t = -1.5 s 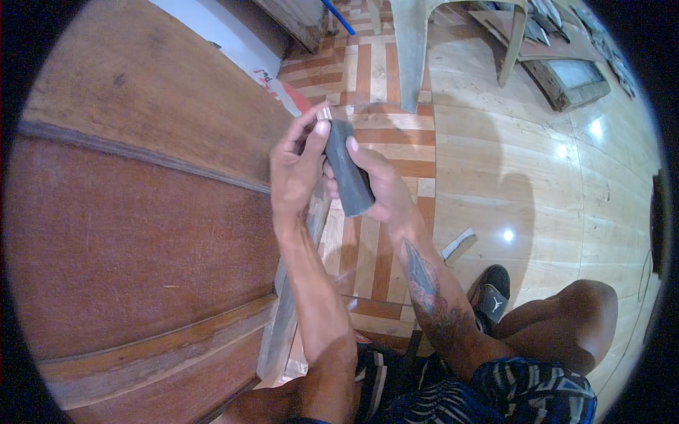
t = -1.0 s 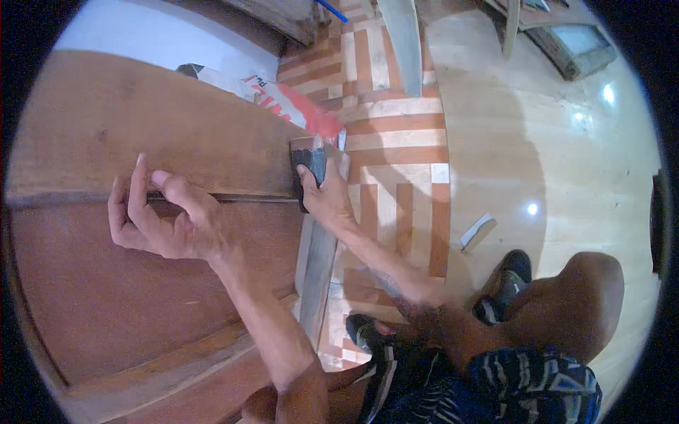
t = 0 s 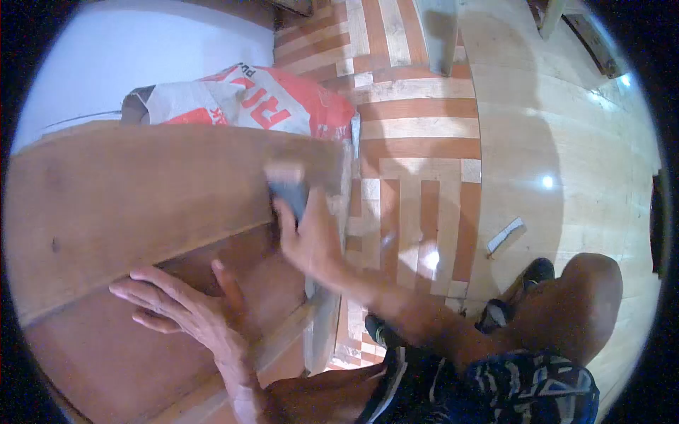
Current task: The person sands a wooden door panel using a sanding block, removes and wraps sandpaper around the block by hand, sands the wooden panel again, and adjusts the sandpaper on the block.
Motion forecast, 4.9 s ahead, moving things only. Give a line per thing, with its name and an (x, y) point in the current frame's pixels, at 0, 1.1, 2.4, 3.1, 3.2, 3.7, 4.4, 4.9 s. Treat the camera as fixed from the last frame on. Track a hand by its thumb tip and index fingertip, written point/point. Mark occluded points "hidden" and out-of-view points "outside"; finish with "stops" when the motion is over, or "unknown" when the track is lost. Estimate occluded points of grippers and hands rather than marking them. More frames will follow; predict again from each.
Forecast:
wooden sanding block wrapped in dark sandpaper: (289, 194) (244, 219) (313, 133) (316, 134) (314, 136) (234, 211) (239, 183) (240, 203)
left hand: (212, 256)/(132, 269) (213, 261)/(135, 265) (214, 276)/(136, 268) unknown
right hand: (282, 201)/(304, 185) (241, 202)/(268, 174) (300, 139)/(317, 142) (299, 141)/(317, 142) (299, 143)/(319, 143) (247, 213)/(269, 202) (234, 201)/(259, 191) (239, 218)/(263, 190)

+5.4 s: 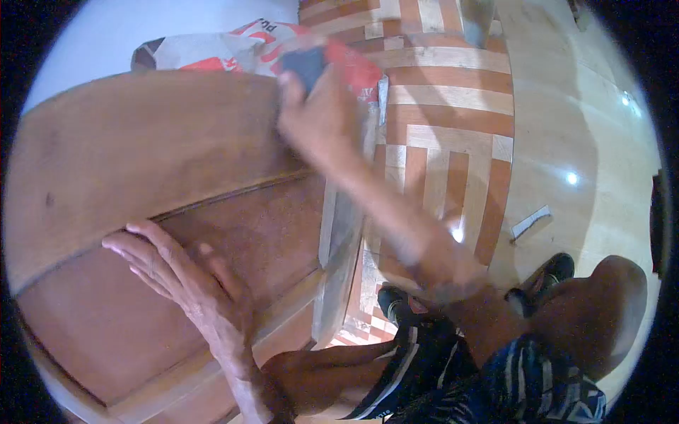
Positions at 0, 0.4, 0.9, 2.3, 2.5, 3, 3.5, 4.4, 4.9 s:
wooden sanding block wrapped in dark sandpaper: (302, 70) (323, 79) (314, 86) (292, 140) (354, 106) (289, 149) (271, 132) (338, 83) (324, 80)
left hand: (201, 243)/(133, 219) (204, 239)/(134, 216) (207, 245)/(137, 222) (216, 233)/(147, 213) (215, 235)/(145, 215) (216, 238)/(148, 214) (208, 238)/(147, 209) (198, 256)/(141, 220) unknown
right hand: (286, 77)/(313, 72) (306, 77)/(326, 81) (301, 99)/(329, 95) (299, 147)/(315, 138) (343, 110)/(360, 107) (291, 149)/(310, 139) (267, 154)/(292, 142) (315, 75)/(336, 77) (309, 89)/(332, 92)

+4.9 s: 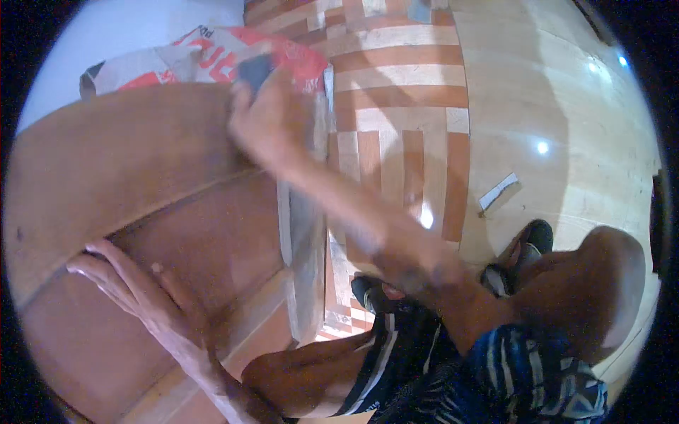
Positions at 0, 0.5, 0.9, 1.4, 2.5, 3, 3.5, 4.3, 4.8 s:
wooden sanding block wrapped in dark sandpaper: (255, 76) (174, 167) (185, 151) (189, 157) (263, 116) (193, 170) (240, 125) (188, 128) (268, 74)
right hand: (239, 87)/(265, 86) (181, 171)/(209, 153) (191, 159)/(221, 134) (200, 153)/(231, 126) (251, 133)/(272, 121) (206, 180)/(231, 157) (232, 140)/(258, 125) (185, 146)/(216, 128) (231, 89)/(254, 88)

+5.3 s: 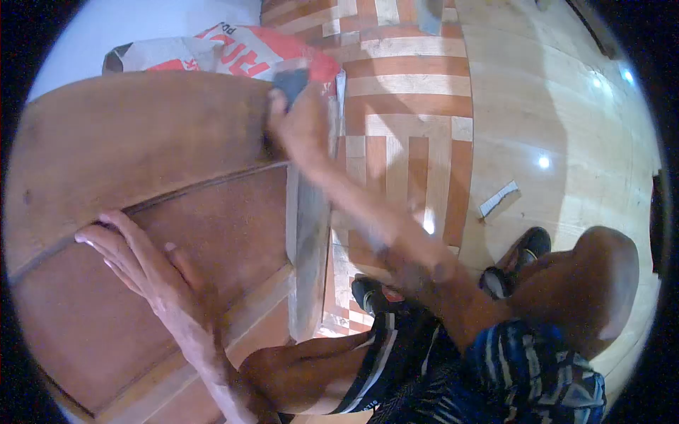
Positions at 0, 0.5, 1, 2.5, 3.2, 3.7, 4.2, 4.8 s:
wooden sanding block wrapped in dark sandpaper: (290, 89) (192, 159) (180, 149) (232, 156) (234, 152) (278, 120) (285, 108) (299, 98)
left hand: (161, 240)/(110, 204) (162, 252)/(106, 213) (160, 247)/(109, 207) (164, 250)/(105, 211) (160, 248)/(105, 213) (162, 258)/(102, 221) (161, 258)/(104, 218) (165, 220)/(111, 206)
right hand: (275, 97)/(297, 97) (188, 181)/(221, 159) (194, 162)/(220, 141) (243, 166)/(244, 130) (214, 148)/(221, 127) (271, 95)/(259, 105) (276, 111)/(293, 100) (287, 100)/(308, 91)

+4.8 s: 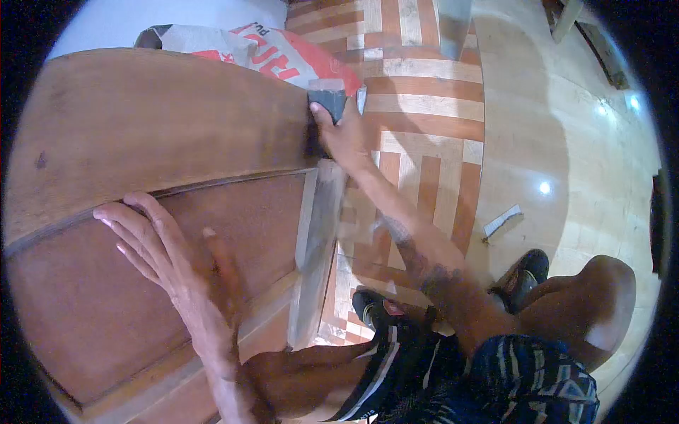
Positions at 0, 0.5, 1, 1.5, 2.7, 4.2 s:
wooden sanding block wrapped in dark sandpaper: (327, 108) (319, 137) (294, 177) (279, 203) (268, 217) (264, 219)
left hand: (185, 211)/(130, 187) (202, 236)/(132, 195) (256, 249)/(223, 181) (246, 245)/(214, 175) (247, 221)/(194, 164) (240, 229)/(205, 176)
right hand: (316, 108)/(335, 102) (318, 109)/(303, 115) (294, 142)/(267, 160) (277, 165)/(254, 182) (258, 156)/(239, 182) (251, 162)/(240, 190)

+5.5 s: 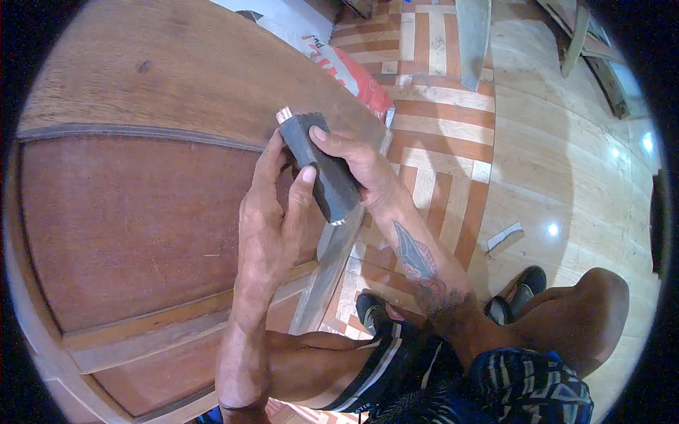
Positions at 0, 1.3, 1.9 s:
wooden sanding block wrapped in dark sandpaper: (319, 166) (324, 153) (321, 150)
left hand: (309, 172)/(280, 133) (309, 171)/(282, 118) (311, 172)/(273, 123)
right hand: (317, 124)/(300, 147) (311, 129)/(304, 139) (309, 128)/(304, 129)

